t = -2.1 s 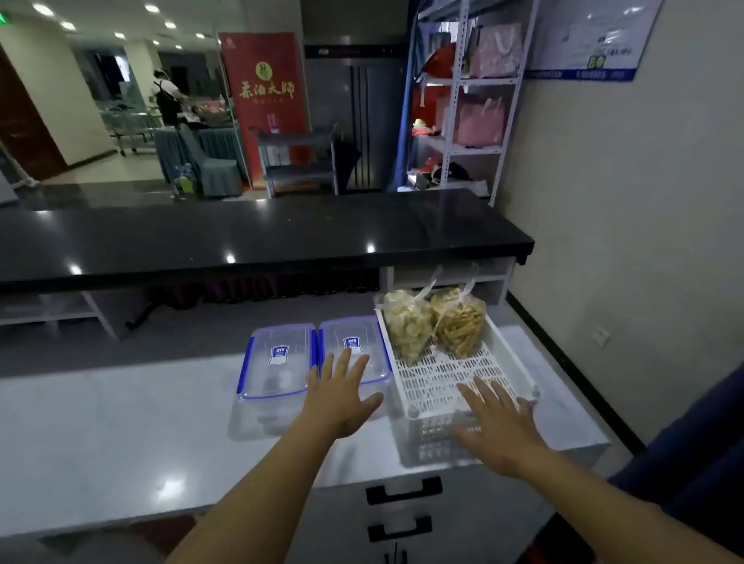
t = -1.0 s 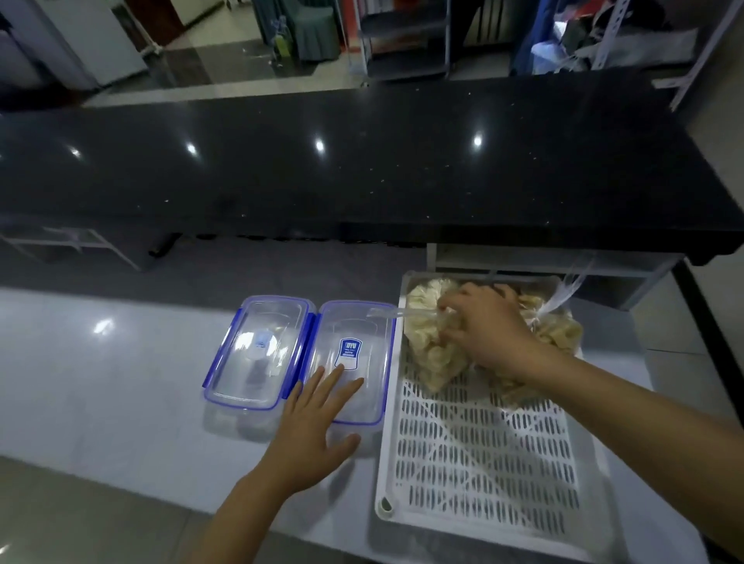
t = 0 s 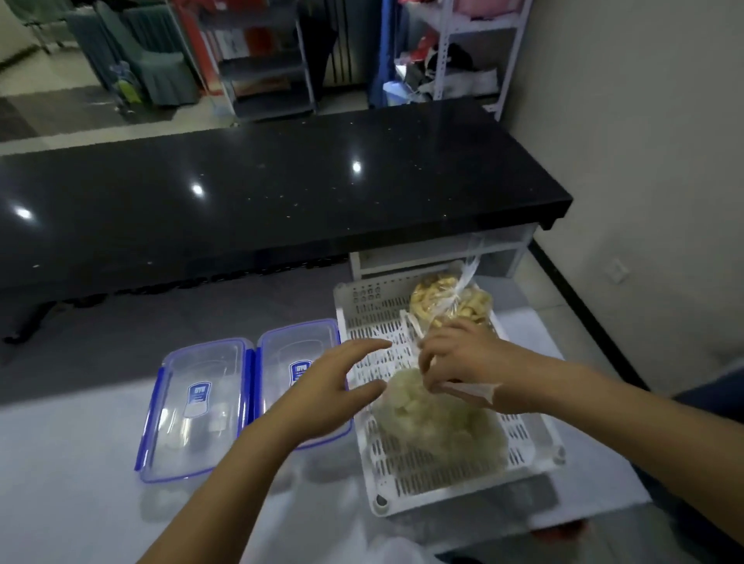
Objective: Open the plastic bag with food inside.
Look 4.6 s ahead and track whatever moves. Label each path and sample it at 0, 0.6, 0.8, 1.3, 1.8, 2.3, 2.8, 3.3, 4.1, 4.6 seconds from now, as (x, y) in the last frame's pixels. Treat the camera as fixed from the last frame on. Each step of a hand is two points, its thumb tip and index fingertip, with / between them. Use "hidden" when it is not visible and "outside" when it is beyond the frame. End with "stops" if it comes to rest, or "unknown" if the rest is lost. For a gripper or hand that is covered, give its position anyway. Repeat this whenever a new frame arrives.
plastic bag of white puffed snacks: (439, 421) (431, 414) (437, 401) (446, 422) (456, 395) (460, 402) (469, 417) (470, 430) (472, 422) (486, 414)
left hand: (386, 383)/(395, 343) (423, 403)/(434, 371) (430, 396)/(436, 370) (436, 388)/(440, 382) (413, 385)/(418, 377) (451, 388)/(433, 362) (472, 384)/(473, 376) (482, 415)/(466, 390) (375, 374)/(392, 364) (454, 362)/(413, 325)
right hand: (436, 392)/(423, 392) (470, 420)/(454, 388) (465, 392)/(456, 368) (447, 396)/(447, 396) (501, 373)/(503, 371) (487, 401)/(477, 372) (484, 384)/(483, 377) (489, 417)/(492, 411) (554, 364)/(537, 365) (608, 333)/(581, 321)

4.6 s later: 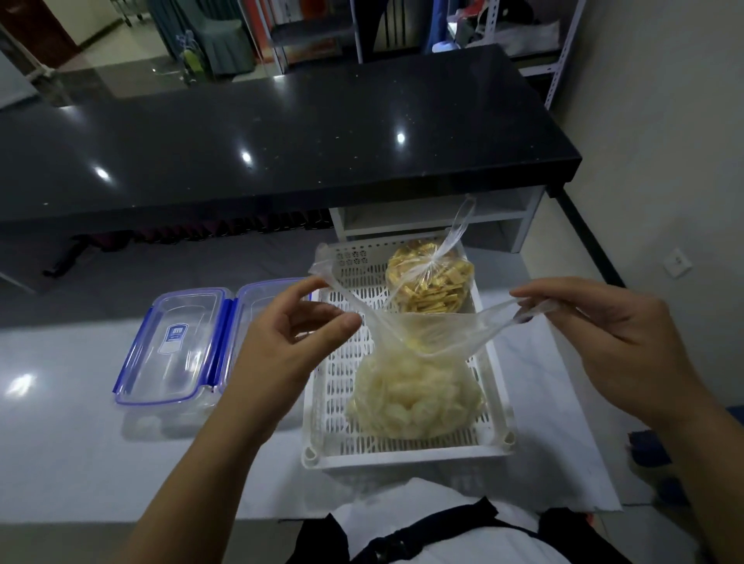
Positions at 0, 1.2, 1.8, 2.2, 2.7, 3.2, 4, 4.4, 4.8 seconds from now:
plastic bag of white puffed snacks: (416, 381) (423, 396) (418, 389) stops
plastic bag of yellow snack sticks: (429, 277) (429, 277) (429, 277) (423, 288) (423, 298) (404, 301) (405, 299) stops
left hand: (355, 316)/(334, 277) (252, 359)/(319, 291) (260, 271)/(302, 270) (398, 276)/(414, 247) (424, 273)/(440, 259) (397, 280)/(400, 275) (365, 292)/(361, 290) (387, 268)/(393, 261) (329, 235)/(346, 238)
right hand: (547, 301)/(517, 286) (642, 300)/(535, 275) (539, 259)/(520, 253) (431, 281)/(438, 254) (437, 291)/(439, 267) (413, 286)/(410, 276) (447, 286)/(445, 280) (415, 271)/(422, 274) (454, 273)/(456, 276)

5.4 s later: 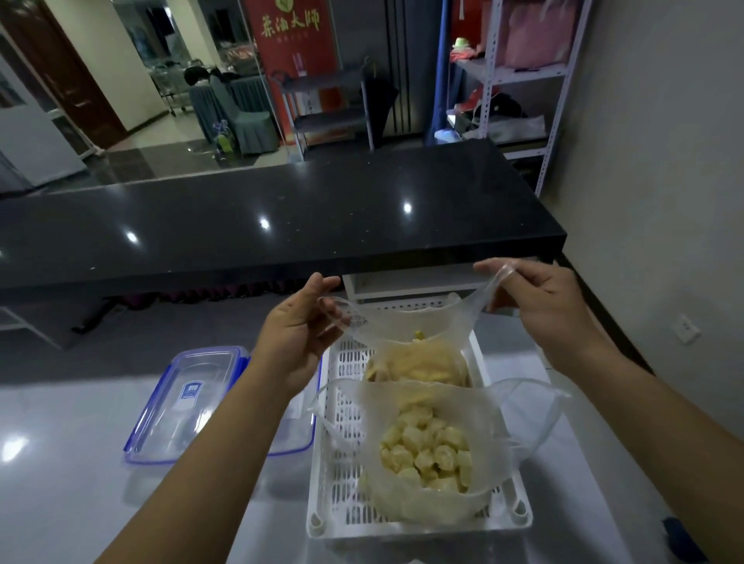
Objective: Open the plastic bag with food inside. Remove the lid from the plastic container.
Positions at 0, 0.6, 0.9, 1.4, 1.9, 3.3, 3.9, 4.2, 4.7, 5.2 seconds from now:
plastic bag of yellow snack sticks: (416, 352) (396, 322) (404, 331) (406, 345) stops
clear container with blue latches: (184, 416) (184, 416) (184, 416) (184, 416) (184, 416) (105, 438) (114, 420) (116, 421) (121, 419) (72, 405)
clear container with blue latches: (296, 419) (296, 419) (296, 419) (296, 419) (296, 419) (296, 419) (296, 419) (296, 419) (270, 405) (176, 432)
clear lid with blue rim: (186, 400) (186, 400) (186, 400) (186, 400) (186, 400) (120, 421) (124, 406) (121, 406) (125, 402) (75, 392)
clear lid with blue rim: (298, 401) (298, 401) (298, 401) (298, 401) (298, 401) (298, 401) (298, 401) (298, 401) (281, 390) (205, 420)
left hand: (316, 274)/(339, 279) (255, 207)/(289, 187) (309, 235)/(338, 229) (288, 258)/(307, 241) (198, 478)/(165, 420) (75, 442)/(88, 418) (72, 428)/(87, 408) (67, 416)/(75, 390) (137, 446)/(150, 392) (109, 427)/(122, 382)
right hand: (496, 266)/(476, 265) (538, 181)/(483, 184) (500, 211)/(460, 218) (425, 260)/(434, 214) (195, 494)/(204, 420) (152, 437)/(163, 413) (165, 422)/(169, 401) (150, 413)/(171, 384) (224, 423)/(249, 385) (160, 433)/(200, 391)

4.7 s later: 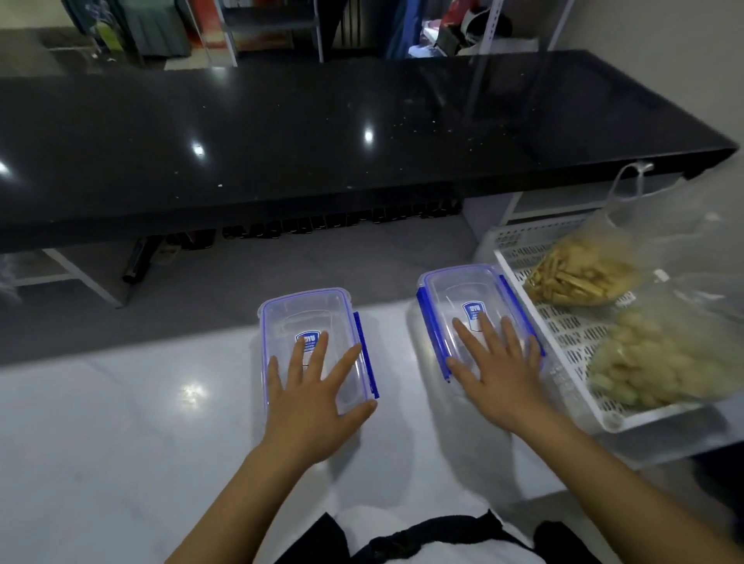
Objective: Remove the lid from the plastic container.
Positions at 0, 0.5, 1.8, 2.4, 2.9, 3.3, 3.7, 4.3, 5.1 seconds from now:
clear container with blue latches: (314, 372) (271, 363) (277, 366) (280, 360) (295, 365) (332, 375) (354, 389) (358, 379) (358, 379)
clear container with blue latches: (479, 335) (418, 373) (434, 375) (444, 359) (452, 354) stops
clear lid with blue rim: (312, 354) (269, 347) (274, 348) (278, 343) (292, 350) (323, 366) (336, 382) (340, 369) (156, 442)
clear lid with blue rim: (478, 320) (419, 359) (436, 361) (444, 343) (453, 340) (460, 326) (344, 358) (340, 361) (156, 438)
left hand: (374, 394)/(355, 337) (339, 380)/(328, 329) (429, 420)/(412, 357) (322, 359)/(284, 311) (347, 376)/(284, 323) (336, 377)/(301, 334) (295, 371)/(279, 350) (318, 391)/(284, 358) (122, 496)/(88, 446)
right hand: (451, 357)/(457, 318) (413, 376)/(424, 328) (445, 440)/(455, 359) (417, 390)/(444, 320) (418, 384)/(447, 315) (423, 369)/(455, 300) (312, 409)/(343, 327) (372, 370)/(363, 330) (187, 521)/(177, 406)

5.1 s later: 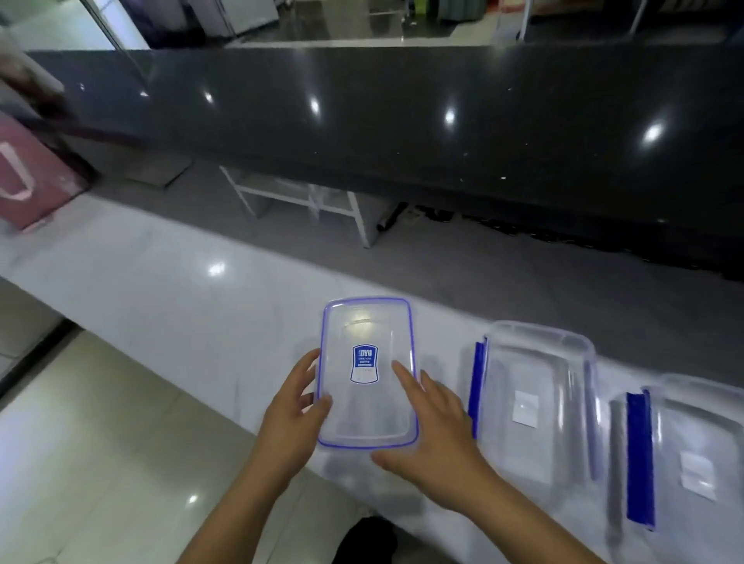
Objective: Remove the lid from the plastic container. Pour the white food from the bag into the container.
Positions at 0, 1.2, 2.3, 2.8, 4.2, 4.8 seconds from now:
clear container with blue latches: (535, 407) (535, 407) (485, 383) (529, 393) stops
clear lid with blue rim: (366, 373) (297, 321) stops
clear lid with blue rim: (366, 370) (298, 317) stops
left hand: (333, 396)/(329, 350) (422, 404)/(431, 336) (429, 382)/(448, 352) (540, 435)/(530, 357) unknown
right hand: (368, 449)/(394, 359) (482, 450)/(552, 417) (627, 516)/(643, 482) outside unknown

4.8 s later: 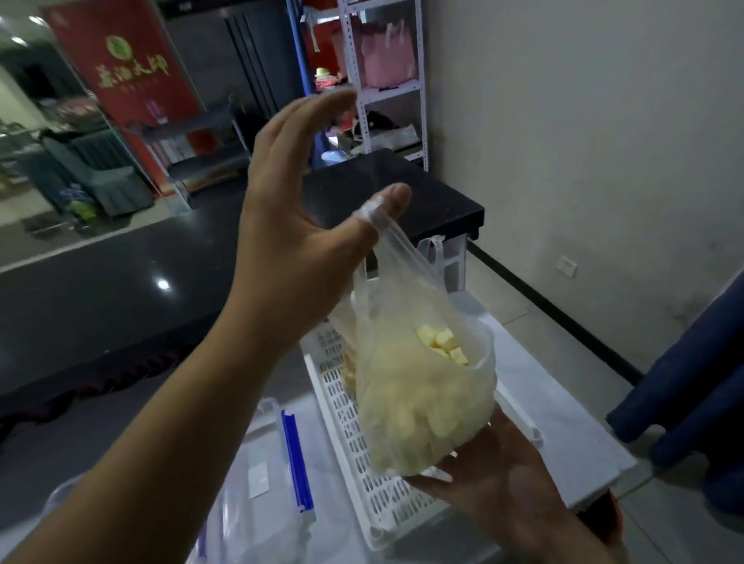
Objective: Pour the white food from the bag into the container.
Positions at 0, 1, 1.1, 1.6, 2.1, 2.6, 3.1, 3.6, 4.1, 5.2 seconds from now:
plastic bag of white puffed snacks: (421, 384) (342, 406) (340, 409) (320, 423) (310, 426) (297, 423) (302, 428) (268, 435) (250, 460) (259, 476)
left hand: (401, 191)/(354, 113) (171, 453)/(156, 426) (175, 456)/(162, 430) (183, 475)/(173, 446) (188, 476)/(178, 434) (187, 482)/(180, 429) (190, 493)/(205, 454) (169, 476)/(158, 416) (142, 441)/(161, 426) (135, 442)/(140, 436)
right hand: (483, 420)/(429, 392) (328, 427)/(330, 389) (317, 427)/(315, 395) (291, 423)/(284, 387) (279, 425)/(270, 390) (269, 408)/(260, 367) (272, 409)/(267, 364) (224, 429)/(211, 384) (209, 466)/(187, 413) (257, 458)/(249, 459)

